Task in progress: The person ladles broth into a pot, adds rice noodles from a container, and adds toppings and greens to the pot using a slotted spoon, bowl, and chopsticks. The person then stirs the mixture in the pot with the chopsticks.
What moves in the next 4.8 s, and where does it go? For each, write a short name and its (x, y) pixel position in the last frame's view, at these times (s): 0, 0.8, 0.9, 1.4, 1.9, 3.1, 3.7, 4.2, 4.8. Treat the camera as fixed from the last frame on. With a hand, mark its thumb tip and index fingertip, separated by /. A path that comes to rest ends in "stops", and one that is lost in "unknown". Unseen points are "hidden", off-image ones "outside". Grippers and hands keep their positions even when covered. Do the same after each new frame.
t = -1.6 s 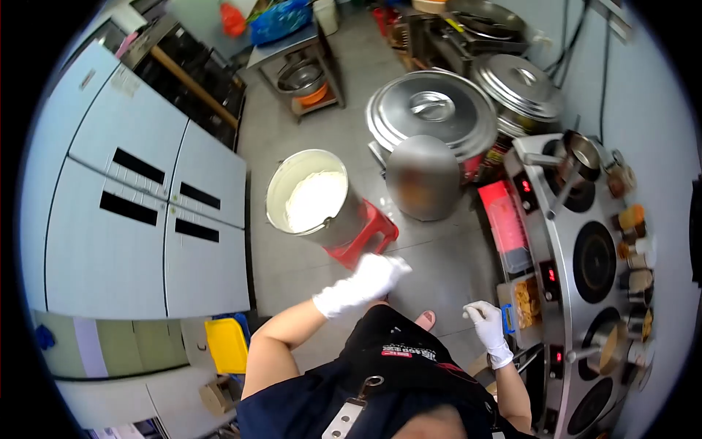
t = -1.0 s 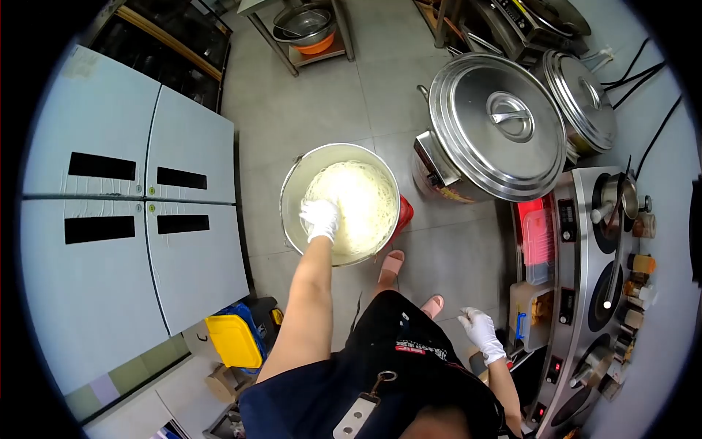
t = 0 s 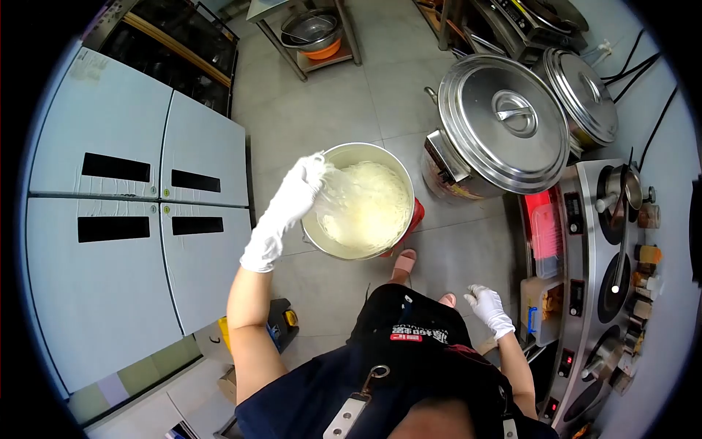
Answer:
bunch of white rice noodles: (332, 187) (309, 179) (305, 183) (259, 166) (234, 104) (291, 151) (279, 150) (311, 179) (281, 190)
left hand: (322, 170)/(322, 163) (297, 161)/(303, 138) (288, 162)/(293, 130) (229, 149)/(241, 113) (146, 87)/(181, 54) (302, 160)/(304, 131) (271, 162)/(273, 139) (306, 188)/(312, 168) (296, 197)/(287, 178)
right hand: (466, 296)/(471, 290) (436, 256)/(438, 242) (417, 240)/(418, 223) (370, 212)/(384, 156) (333, 197)/(336, 191) (368, 206)/(369, 158) (343, 207)/(348, 203) (316, 184)/(320, 186) (376, 180)/(377, 180)

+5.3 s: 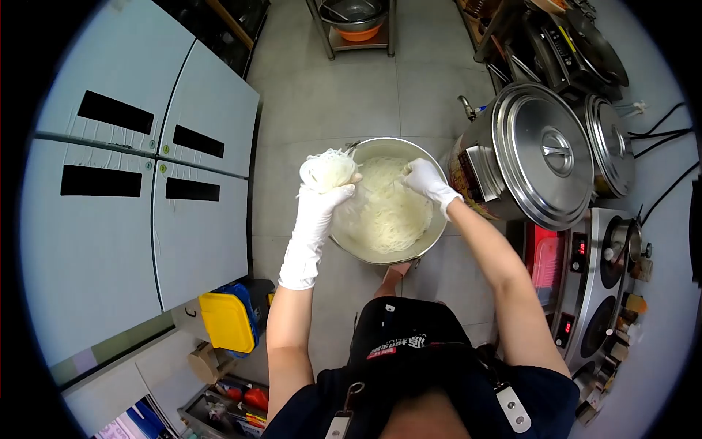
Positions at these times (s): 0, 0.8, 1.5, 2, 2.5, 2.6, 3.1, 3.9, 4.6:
bunch of white rice noodles: (331, 176) (356, 141) outside (685, 269) (625, 431) (621, 437) (604, 418) (578, 392) (578, 392)
left hand: (351, 188)/(348, 168) (380, 158)/(373, 125) unknown
right hand: (403, 180)/(406, 177) (429, 158)/(427, 153) (407, 225)/(428, 153) (579, 376)/(567, 367) outside outside (599, 428)/(598, 423) (581, 419)/(581, 416) (607, 401)/(608, 395)

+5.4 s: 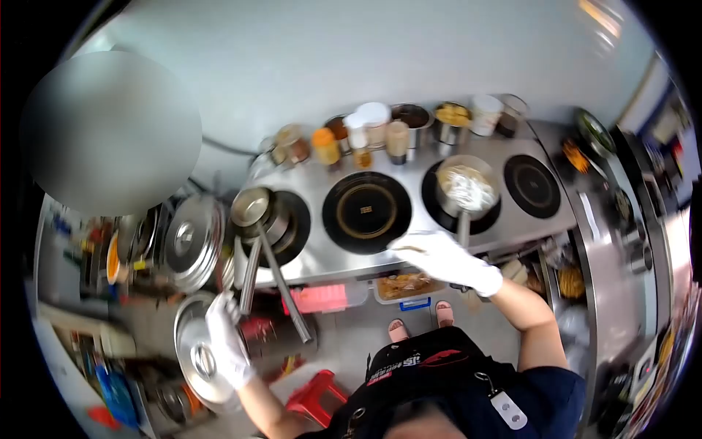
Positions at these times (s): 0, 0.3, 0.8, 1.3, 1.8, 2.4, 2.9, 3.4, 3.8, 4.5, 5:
pair of long dark chopsticks: (236, 258) (280, 235) (529, 124) (513, 126) (545, 140) (519, 128) (472, 117) (477, 114) (478, 117) (467, 115) (496, 105)
yellow fried tofu puff: hidden hidden hidden (453, 112) (453, 143) (444, 177) stops
clump of dark shredded mushroom: hidden hidden hidden hidden hidden hidden hidden hidden (425, 97) (423, 107) (435, 83)
left hand: (224, 294)/(231, 295) (267, 308)/(281, 319) (439, 263)/(428, 255) (423, 246)/(422, 247) (410, 233)/(408, 234) (407, 236)/(407, 236) (400, 248)/(400, 250) (407, 245)/(407, 244) (406, 254)/(408, 254) (411, 257)/(412, 258) (417, 250)/(418, 251)
right hand: (401, 257)/(393, 245) (363, 222)/(335, 183) (523, 121)/(522, 115) (502, 116)/(499, 113) (537, 136)/(532, 133) (514, 123)/(511, 118) (454, 109)/(453, 107) (457, 106)/(456, 105) (459, 105)/(457, 102) (451, 106)/(449, 105) (484, 96)/(483, 91)

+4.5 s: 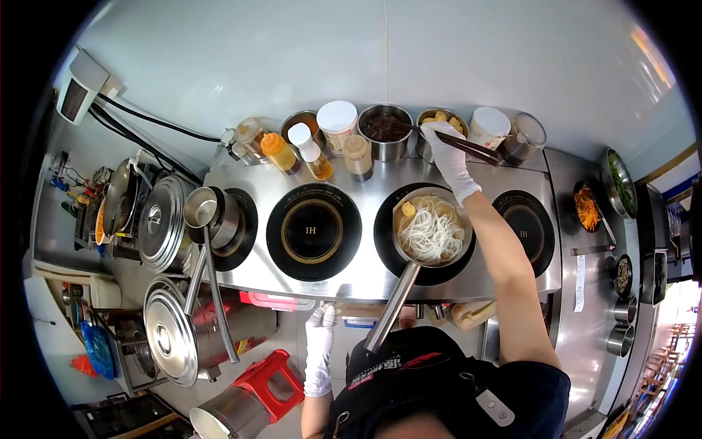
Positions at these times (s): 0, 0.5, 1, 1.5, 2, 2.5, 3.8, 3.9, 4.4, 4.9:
pair of long dark chopsticks: (450, 140) (486, 147) (534, 242) (503, 260) (509, 278) (512, 294) (567, 228) (567, 226) (547, 215) (494, 235)
clump of dark shredded mushroom: (388, 124) (392, 104) (446, 196) (446, 227) (459, 240) hidden hidden hidden hidden hidden
black bowl of orange strips: (587, 207) (587, 207) (587, 207) (587, 207) (587, 207) (587, 207) (590, 209) (582, 207) (565, 212) (527, 218)
metal slotted spoon: (603, 221) (603, 221) (603, 221) (603, 221) (603, 221) (603, 221) (607, 208) (611, 208) (606, 230) (579, 249)
left hand: (331, 308)/(335, 306) (339, 302)/(343, 300) (357, 304)/(359, 300) (389, 323)/(382, 318) (384, 316)/(376, 309) (382, 308)/(375, 297) (578, 214)/(572, 213) (576, 212)/(572, 211) (554, 211)/(552, 212) (506, 228)/(503, 229)
right hand: (424, 130)/(423, 127) (465, 134)/(464, 127) (525, 239)/(523, 234) (486, 260)/(484, 255) (494, 276)/(494, 270) (528, 291)/(515, 288) (615, 222)/(613, 218) (615, 223)/(615, 216) (611, 263)/(616, 250) (596, 295)/(596, 286)

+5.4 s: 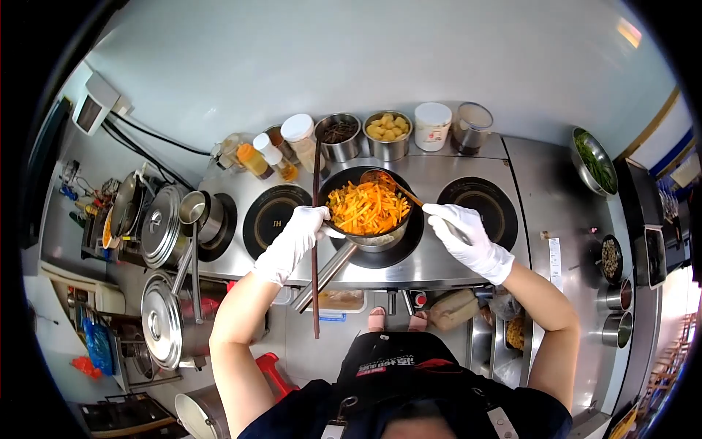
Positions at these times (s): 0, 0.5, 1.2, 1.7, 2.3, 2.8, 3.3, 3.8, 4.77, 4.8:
pair of long dark chopsticks: (316, 230) (301, 228) (296, 228) (287, 234) (262, 248) (261, 247) (302, 232) (325, 227) (275, 233) (282, 230)
black bowl of orange strips: (365, 203) (346, 206) (337, 207) (328, 211) (302, 220) (300, 219) (357, 215) (381, 211) (323, 210) (330, 208)
metal slotted spoon: (408, 195) (391, 185) (384, 177) (385, 173) (402, 186) (386, 208) (387, 185) (430, 198) (413, 183) (417, 183)
spoonful of orange strips: hidden hidden (347, 187) (345, 185) (378, 185) (374, 213) stops
left hand: (328, 213)/(328, 216) (314, 217)/(315, 216) (307, 220)/(309, 218) (296, 227)/(298, 225) (273, 240)/(272, 237) (272, 238)/(271, 236) (315, 227)/(316, 228) (337, 220)/(336, 223) (289, 227)/(287, 226) (295, 224)/(294, 224)
right hand: (435, 220)/(428, 206) (418, 169)/(406, 177) (410, 160)/(400, 169) (412, 155)/(401, 164) (423, 189)/(417, 187) (407, 238)/(397, 222) (426, 218)/(415, 202) (455, 206)/(446, 201) (434, 226)/(430, 208) (438, 224)/(436, 205)

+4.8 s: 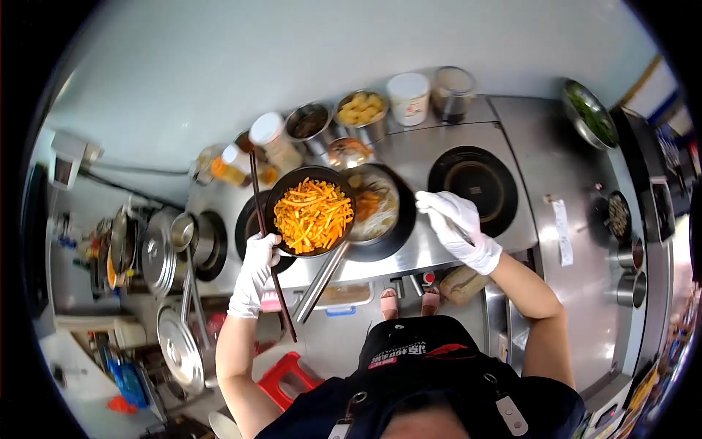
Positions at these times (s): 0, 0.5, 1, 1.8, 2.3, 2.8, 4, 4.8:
bunch of white rice noodles: (375, 214) (375, 214) (375, 214) (375, 214) (375, 214) (375, 214) (360, 218) (356, 217)
pair of long dark chopsticks: (267, 244) (461, 172) (517, 166) (504, 157) (507, 210) (483, 240) (420, 211) (424, 214)
black bowl of orange strips: (310, 212) (506, 150) (544, 149) stops
metal slotted spoon: (395, 175) (563, 168) (575, 177) (541, 165) stops
left hand: (279, 235)/(278, 235) (476, 155)/(471, 154) (528, 154)/(525, 156) (517, 138)/(516, 149) (498, 164)/(516, 173) (357, 274)/(343, 258) (299, 293)/(289, 287) (317, 298)/(303, 294)
right hand: (427, 216)/(421, 197) (562, 213)/(570, 193) (573, 210)/(571, 200) (539, 192)/(541, 172) (516, 248)/(539, 216) (465, 237)/(461, 227) (400, 203)/(399, 199) (399, 214)/(398, 210)

